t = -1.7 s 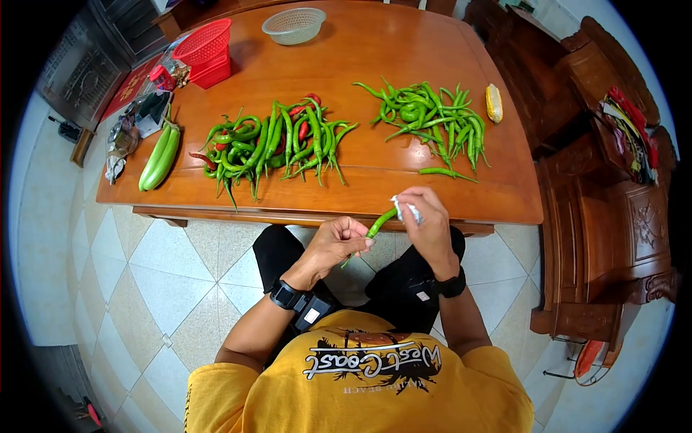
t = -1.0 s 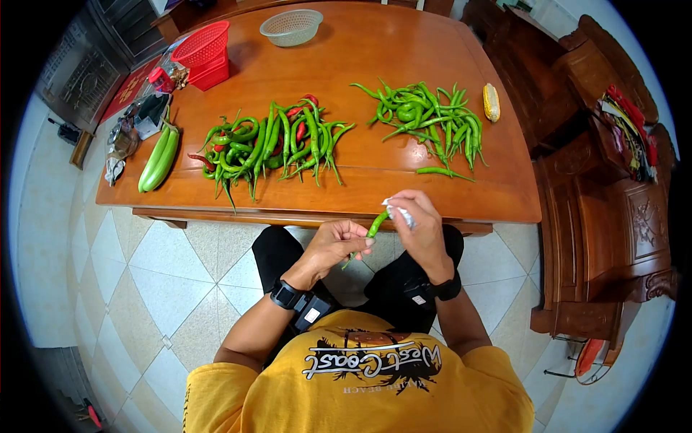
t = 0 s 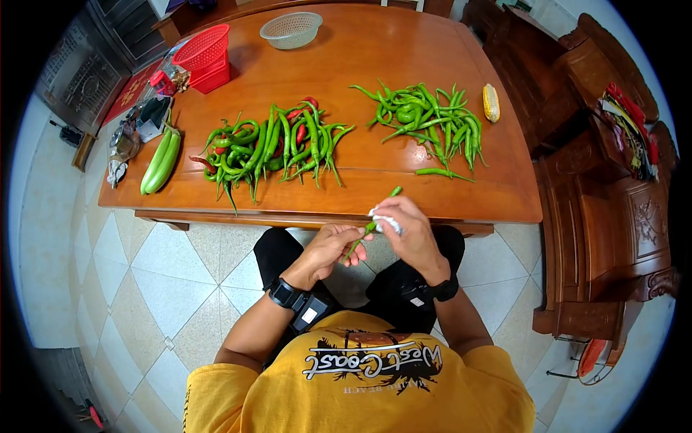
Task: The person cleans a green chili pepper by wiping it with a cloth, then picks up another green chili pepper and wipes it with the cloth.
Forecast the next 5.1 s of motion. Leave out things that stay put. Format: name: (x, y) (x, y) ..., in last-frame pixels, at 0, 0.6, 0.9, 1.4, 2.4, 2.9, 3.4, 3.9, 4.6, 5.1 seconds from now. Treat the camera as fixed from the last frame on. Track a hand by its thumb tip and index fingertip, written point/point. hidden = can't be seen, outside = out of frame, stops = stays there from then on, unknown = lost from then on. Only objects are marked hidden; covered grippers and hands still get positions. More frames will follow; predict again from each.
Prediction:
white wiping cloth: (386, 222) (374, 230) (396, 211) (397, 207) (389, 215) (396, 210) (405, 205) (395, 203) (429, 179) (427, 189)
long green chili pepper: (373, 225) (376, 219) (374, 217) (374, 216) (368, 220) (372, 215) (377, 208) (383, 217) (352, 184) (313, 131)
slender green chili pepper: (440, 172) (440, 172) (440, 172) (440, 172) (440, 172) (440, 172) (440, 172) (440, 172) (440, 172) (426, 185)
left hand: (361, 228)/(371, 239) (359, 226)/(369, 239) (357, 226)/(368, 241) (357, 227)/(367, 243) (362, 232)/(365, 238) (364, 236)/(362, 237) (365, 243)/(362, 240) (365, 247)/(361, 244) (339, 216)/(334, 215) (300, 176)/(295, 165)
right hand: (381, 222)/(379, 213) (371, 234)/(365, 225) (390, 212)/(387, 202) (392, 205)/(389, 196) (383, 212)/(381, 204) (391, 206)/(389, 198) (402, 202)/(397, 194) (393, 197)/(390, 192) (428, 179)/(429, 162) (427, 187)/(424, 174)

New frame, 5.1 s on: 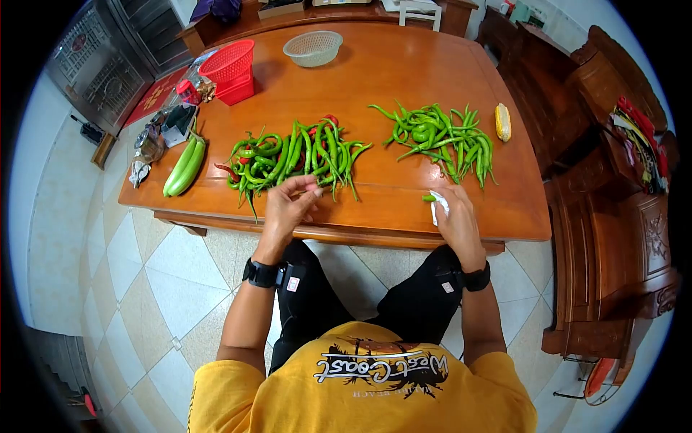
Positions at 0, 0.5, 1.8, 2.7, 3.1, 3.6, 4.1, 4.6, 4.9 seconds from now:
white wiping cloth: (438, 206) (411, 236) (391, 232) (398, 225) (402, 222) (404, 218) (388, 228) (397, 218) (395, 221)
slender green chili pepper: (431, 198) (402, 226) (384, 245) (388, 233) (391, 230) (387, 225) (378, 231) (379, 225) (380, 223)
left hand: (320, 189)/(315, 179) (397, 251)/(399, 248) (377, 247)/(385, 254) (375, 243)/(384, 251) (376, 246)/(383, 252) (372, 240)/(380, 249) (378, 246)/(381, 252) (378, 246)/(379, 252) (375, 238)/(379, 248)
right hand: (438, 203)/(436, 190) (407, 223)/(396, 208) (391, 234)/(386, 224) (397, 225)/(393, 216) (401, 223)/(396, 215) (405, 217)/(401, 207) (389, 236)/(380, 225) (398, 223)/(393, 207) (400, 230)/(390, 211)

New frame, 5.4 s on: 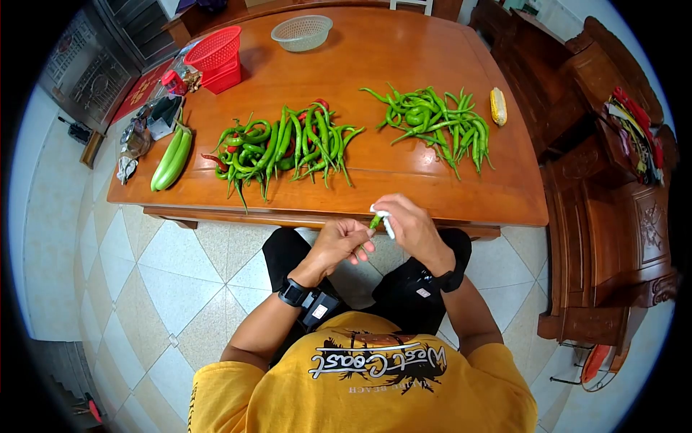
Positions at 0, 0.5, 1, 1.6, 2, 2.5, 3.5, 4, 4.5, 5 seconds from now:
white wiping cloth: (384, 220) (390, 221) (397, 216) (405, 212) (403, 214) (395, 218) (385, 202) (373, 218) (382, 204) (386, 200)
right hand: (389, 216)/(379, 206) (385, 215)/(382, 207) (392, 209)/(388, 203) (400, 208)/(394, 201) (400, 207)/(394, 199) (393, 213)/(386, 205) (389, 213)/(380, 187) (382, 229)/(367, 214) (390, 211)/(380, 195) (398, 209)/(384, 194)

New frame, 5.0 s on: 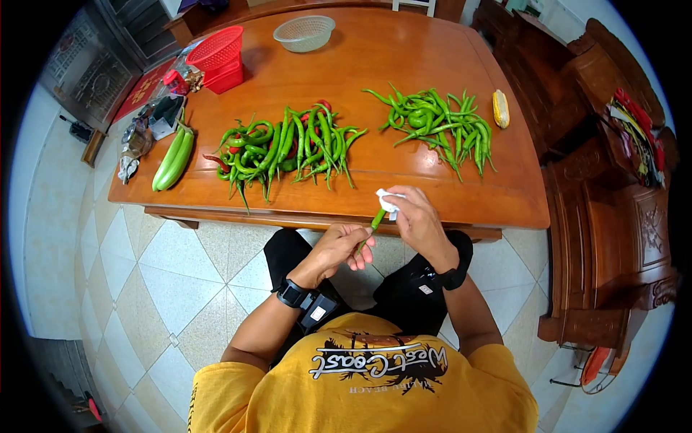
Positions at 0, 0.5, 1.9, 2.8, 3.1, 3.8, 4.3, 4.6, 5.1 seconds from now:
white wiping cloth: (388, 202) (406, 191) (418, 217) (389, 219) (384, 204) (399, 201) (403, 195) (410, 189) (398, 201)
slender green chili pepper: (378, 216) (335, 155) (337, 147) stops
straight green chili pepper: hidden hidden (422, 181) (352, 184) (353, 190) (378, 209) (379, 210) stops
left hand: (368, 227)/(371, 244) (324, 178)/(332, 198) (366, 214)/(372, 221) (352, 209)/(359, 216) (352, 215)/(360, 221) (371, 232)/(376, 242) (370, 233)/(375, 245) (370, 236)/(378, 244) (370, 239)/(379, 244)
right hand: (400, 212)/(387, 196) (416, 203)/(405, 187) (420, 220)/(417, 206) (393, 223)/(387, 208) (391, 208)/(384, 194) (407, 203)/(396, 188) (408, 197)/(398, 184) (414, 191)/(408, 177) (401, 203)/(393, 189)

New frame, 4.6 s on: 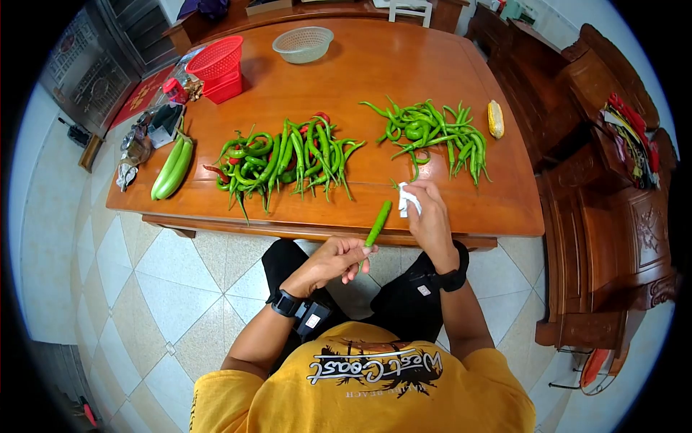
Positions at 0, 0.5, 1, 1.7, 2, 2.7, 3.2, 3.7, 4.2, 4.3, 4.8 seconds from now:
white wiping cloth: (408, 200) (396, 212) (393, 215) (389, 217) (380, 224) (387, 233) (394, 225) (369, 242) (381, 229) (377, 237) (389, 233)
straight green chili pepper: (379, 223) (378, 225) (380, 231) (380, 234) (381, 235) (380, 242) (381, 237) (378, 222) (378, 236) (378, 230) (386, 232)
right hand: (411, 202)/(405, 189) (398, 214)/(391, 201) (397, 217)/(387, 205) (393, 220)/(386, 207) (388, 232)/(381, 219) (389, 238)/(383, 228) (396, 226)/(391, 216) (368, 246)/(362, 235) (381, 232)/(378, 222) (376, 239)/(372, 230) (389, 236)/(385, 225)

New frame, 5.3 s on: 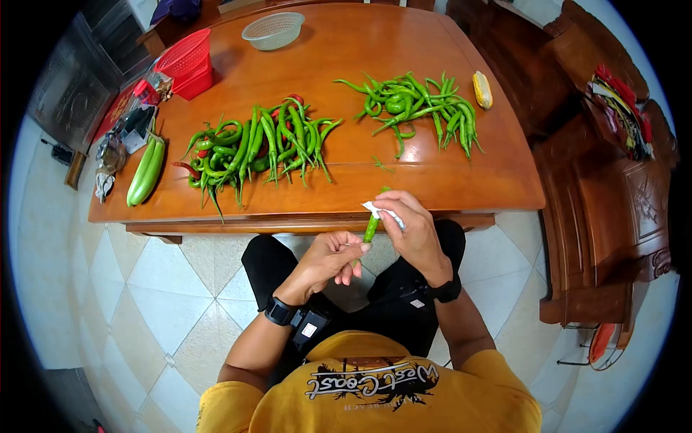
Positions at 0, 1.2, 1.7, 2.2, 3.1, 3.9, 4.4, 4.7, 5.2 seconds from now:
white wiping cloth: (383, 213) (364, 216) (362, 217) (375, 204) (366, 216) (374, 198) (382, 184) (359, 214) (380, 181)
straight green chili pepper: (374, 220) (364, 209) (367, 203) (365, 212) (368, 204) (361, 208) (365, 204) stops
left hand: (368, 245)/(366, 252) (356, 234)/(354, 240) (358, 230)/(354, 231) (359, 233)/(353, 233) (360, 233)/(353, 235) (354, 226)/(356, 243) (353, 226)/(354, 246) (351, 224)/(354, 244) (350, 223)/(355, 239)
right hand: (384, 214)/(379, 202) (365, 216)/(358, 206) (360, 217)/(353, 209) (374, 204)/(367, 195) (367, 216)/(359, 206) (373, 197)/(366, 188) (380, 184)/(376, 176) (358, 218)/(352, 209) (380, 179)/(375, 172)

